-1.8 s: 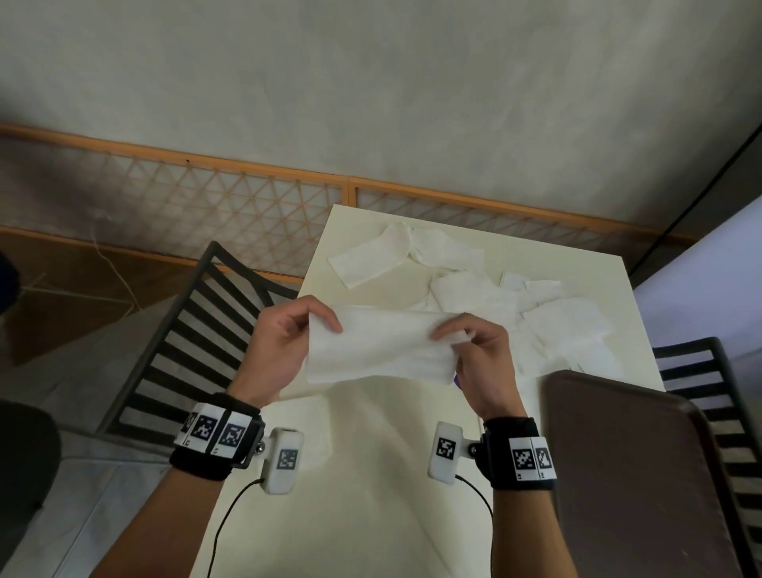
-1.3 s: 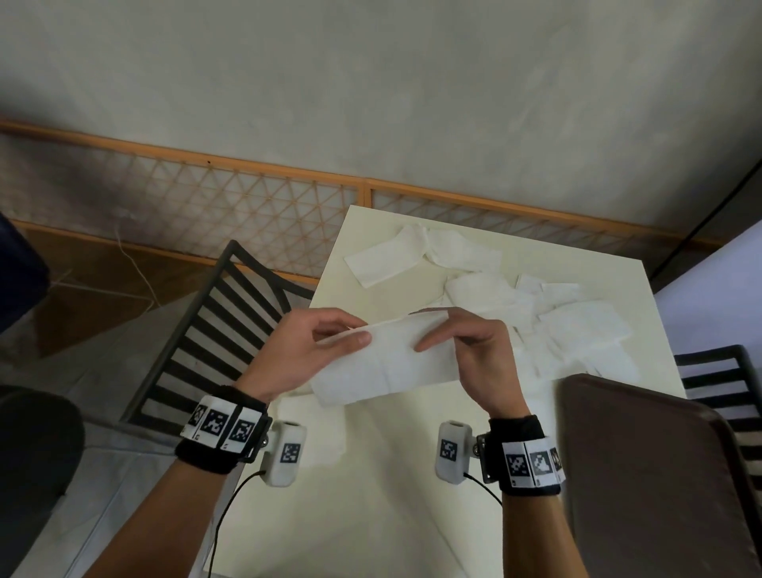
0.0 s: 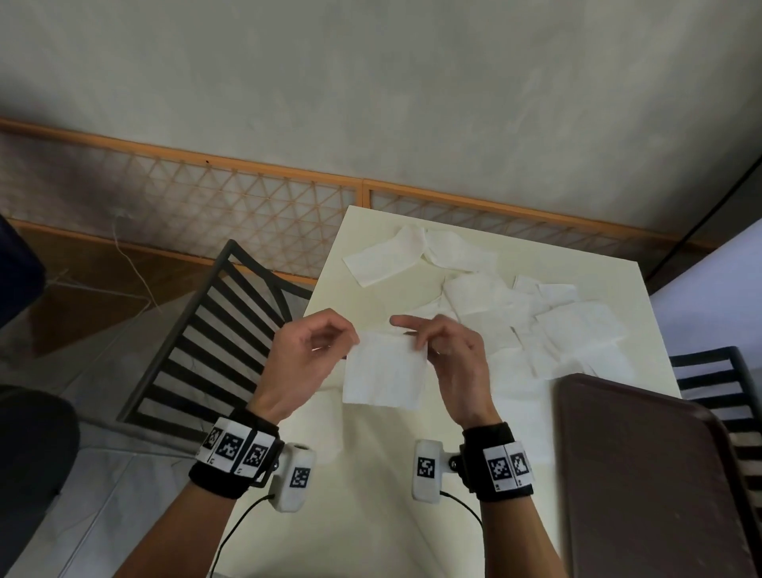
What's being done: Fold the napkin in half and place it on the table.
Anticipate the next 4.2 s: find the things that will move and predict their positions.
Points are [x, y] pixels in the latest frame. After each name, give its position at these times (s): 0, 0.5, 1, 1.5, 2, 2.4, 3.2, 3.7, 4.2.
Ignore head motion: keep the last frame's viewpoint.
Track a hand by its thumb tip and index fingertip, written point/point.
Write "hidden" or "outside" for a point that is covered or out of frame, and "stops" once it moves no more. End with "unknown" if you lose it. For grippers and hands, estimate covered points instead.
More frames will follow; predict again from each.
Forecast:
white paper napkin: [385, 369] [342, 345] [320, 353] [316, 355] [316, 355] [316, 355] [316, 355] hidden hidden
white paper napkin: [385, 256] [385, 256] [385, 256] [388, 246] [382, 382] [404, 386] [387, 382] [368, 386] [325, 356]
left hand: [349, 337]/[354, 342] [327, 333]/[320, 331] [308, 367]/[304, 349] [326, 345]/[326, 335] [361, 371]/[364, 372] [383, 364]/[374, 356] [384, 378]/[380, 362] [362, 378]/[356, 363] [313, 323]/[312, 327]
right hand: [431, 341]/[420, 353] [373, 304]/[385, 328] [343, 336]/[350, 331] [375, 274]/[375, 275] [399, 395]/[399, 398] [421, 387]/[428, 386] [402, 392]/[414, 364] [395, 381]/[391, 356] [359, 346]/[375, 339]

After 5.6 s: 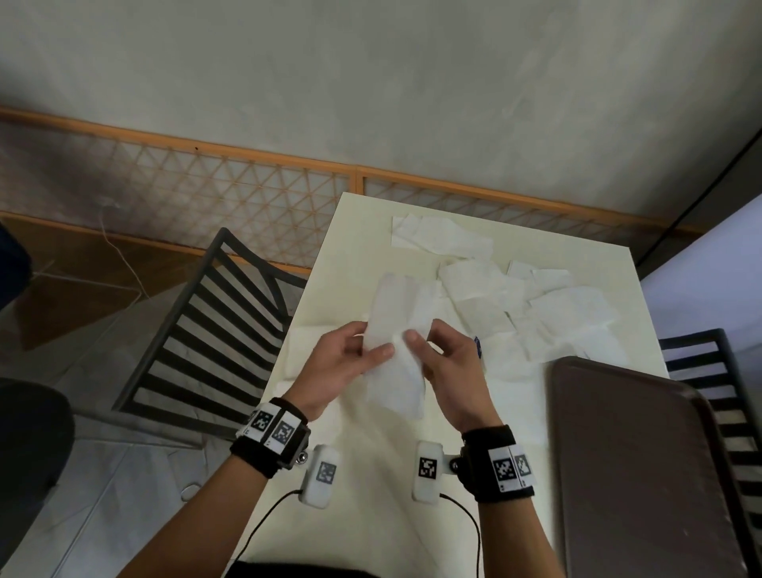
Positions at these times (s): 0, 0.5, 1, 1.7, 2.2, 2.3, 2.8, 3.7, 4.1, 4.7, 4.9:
white paper napkin: [399, 342] [386, 390] [387, 399] [339, 386] [317, 339] stops
white paper napkin: hidden hidden hidden [432, 321] [432, 321] [432, 321] [426, 321] [410, 397] [403, 387] [391, 348] [399, 342]
left hand: [390, 346]/[387, 330] [349, 338]/[370, 339] [346, 343]/[367, 345] [342, 352]/[347, 369] [314, 354]/[308, 327] [316, 361]/[306, 331] [331, 347]/[328, 321] [377, 348]/[384, 355] [378, 358]/[373, 366] [361, 302]/[360, 310] [384, 339]/[377, 331]
right hand: [409, 335]/[407, 345] [415, 350]/[404, 349] [413, 348]/[408, 353] [379, 337]/[389, 365] [342, 338]/[343, 333] [342, 338]/[343, 334] [432, 311]/[435, 305] [427, 346]/[434, 359] [433, 361]/[438, 383] [391, 352]/[392, 361] [406, 336]/[400, 339]

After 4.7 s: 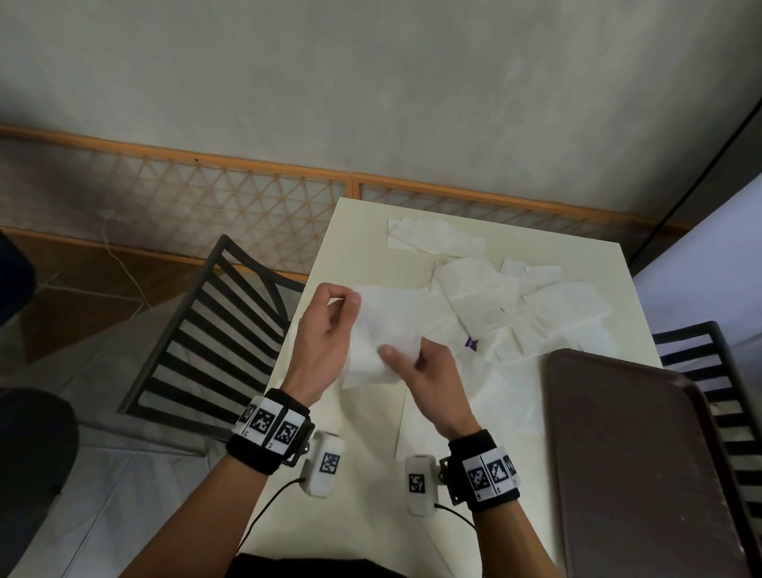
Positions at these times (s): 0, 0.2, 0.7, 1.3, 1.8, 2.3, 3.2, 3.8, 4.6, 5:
white paper napkin: [386, 334] [393, 327] [389, 355] [359, 368] [310, 326] [303, 329] [303, 329] [303, 329] [303, 329] hidden
white paper napkin: [417, 429] [417, 429] [417, 429] [417, 429] hidden hidden [379, 342] [394, 368] [336, 382] [307, 322]
left hand: [357, 295]/[357, 303] [380, 329]/[373, 323] [349, 324]/[364, 323] [355, 351]/[363, 355] [315, 326]/[303, 321] [322, 354]/[311, 329] [380, 342]/[377, 339] [354, 338]/[371, 338] [336, 361]/[342, 360] [307, 330]/[304, 313]
right hand: [388, 344]/[389, 353] [401, 327]/[396, 331] [417, 339]/[405, 335] [378, 327]/[375, 346] [339, 333]/[351, 326] [383, 350]/[384, 333] [395, 348]/[398, 340] [407, 351]/[405, 344] [352, 331]/[363, 356] [332, 329]/[350, 321]

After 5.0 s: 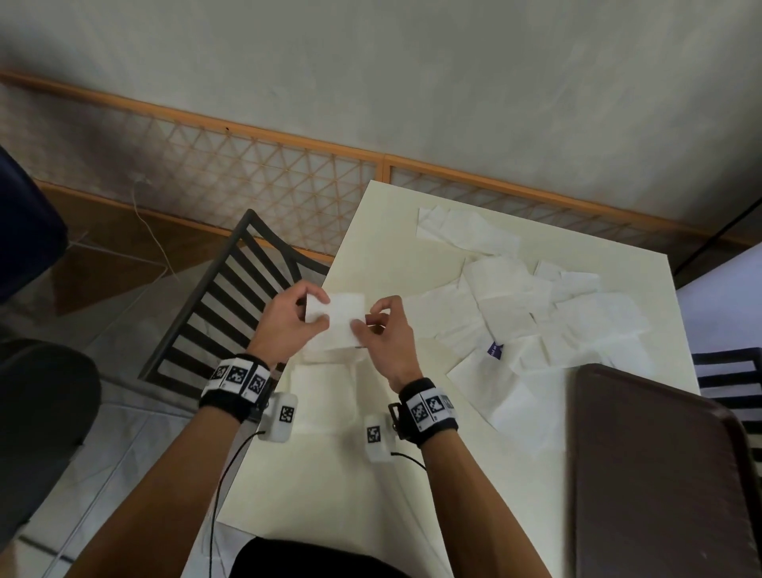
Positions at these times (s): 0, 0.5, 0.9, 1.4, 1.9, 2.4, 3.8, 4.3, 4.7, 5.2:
white paper napkin: [480, 379] [468, 389] [459, 397] [418, 363] [413, 374] [377, 386] [335, 327] hidden hidden hidden
white paper napkin: [433, 310] [433, 310] [433, 310] [433, 310] [433, 310] [433, 310] [418, 341] [427, 340] [425, 359] [406, 386]
left hand: [329, 320]/[327, 302] [335, 345]/[331, 317] [398, 364]/[392, 354] [383, 341]/[392, 338] [367, 333]/[391, 341] [365, 338]/[373, 357] [403, 331]/[392, 327] [388, 331]/[403, 326] [372, 325]/[395, 329] [378, 333]/[390, 351]
right hand: [355, 321]/[374, 315] [451, 352]/[457, 334] [464, 371]/[481, 388] [437, 356]/[427, 356] [437, 352]/[428, 356] [392, 324]/[411, 359] [420, 317]/[422, 333] [449, 331]/[442, 317] [451, 344]/[442, 344] [462, 328]/[434, 334]

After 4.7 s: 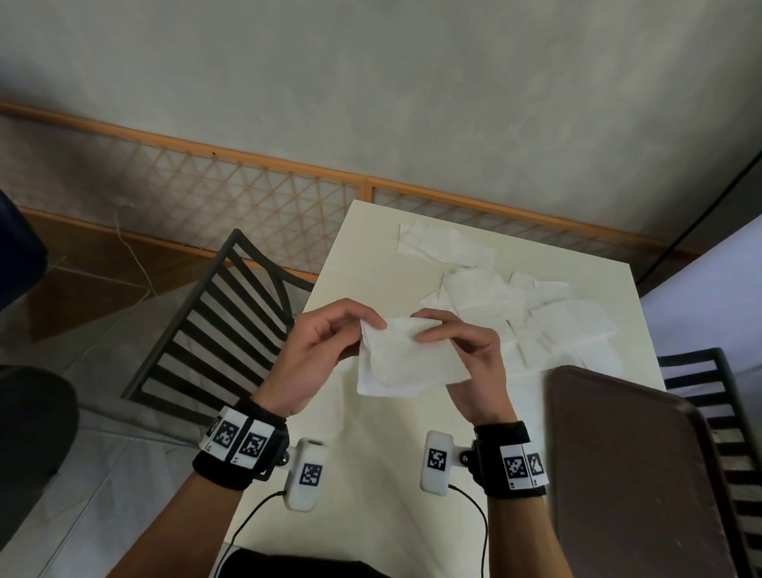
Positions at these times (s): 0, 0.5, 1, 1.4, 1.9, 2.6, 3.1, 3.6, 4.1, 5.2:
white paper napkin: [405, 355] [388, 380] [357, 350] [322, 340] [321, 337] [321, 337] [321, 337] [321, 337] hidden hidden
white paper napkin: hidden hidden [448, 338] [448, 338] [441, 345] [427, 358] [417, 389] [401, 396] [368, 341] [315, 335]
left hand: [356, 327]/[377, 329] [361, 332]/[373, 349] [351, 328]/[342, 332] [308, 341]/[307, 323] [336, 357]/[341, 346] [388, 371]/[376, 342] [408, 380]/[396, 384] [402, 370]/[396, 371] [364, 310]/[343, 331] [298, 321]/[297, 325]
right hand: [430, 344]/[421, 342] [439, 327]/[414, 334] [395, 315]/[399, 334] [343, 339]/[343, 333] [422, 346]/[450, 325] [442, 363]/[447, 373] [453, 357]/[438, 358] [423, 361]/[407, 367] [402, 321]/[402, 315] [336, 313]/[346, 322]

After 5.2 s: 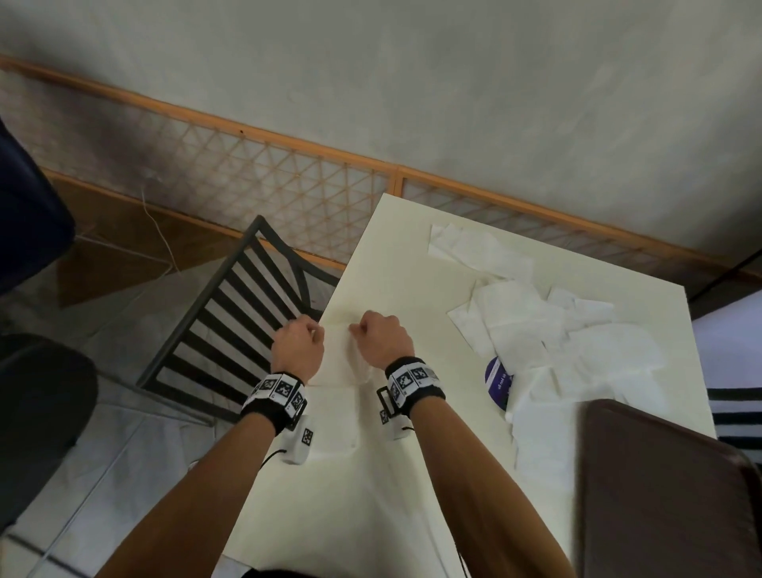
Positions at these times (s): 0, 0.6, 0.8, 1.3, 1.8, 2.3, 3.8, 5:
white paper napkin: hidden hidden hidden [460, 372] [439, 394] [404, 407] [413, 361] [395, 363]
bunch of white napkins: [512, 316] [498, 314] [473, 351] [481, 343] [502, 362] [540, 418] stops
left hand: [318, 327]/[317, 331] [366, 339]/[369, 336] [407, 368]/[411, 370] [421, 383]/[423, 386] [443, 359]/[440, 352] [448, 390]/[437, 369] [389, 350]/[409, 324] [376, 328]/[380, 310]
right hand: [359, 322]/[369, 331] [480, 339]/[482, 333] [451, 397]/[465, 390] [477, 363]/[492, 363] [489, 367]/[493, 371] [495, 378]/[509, 370] [438, 341]/[437, 330] [405, 361]/[420, 340]

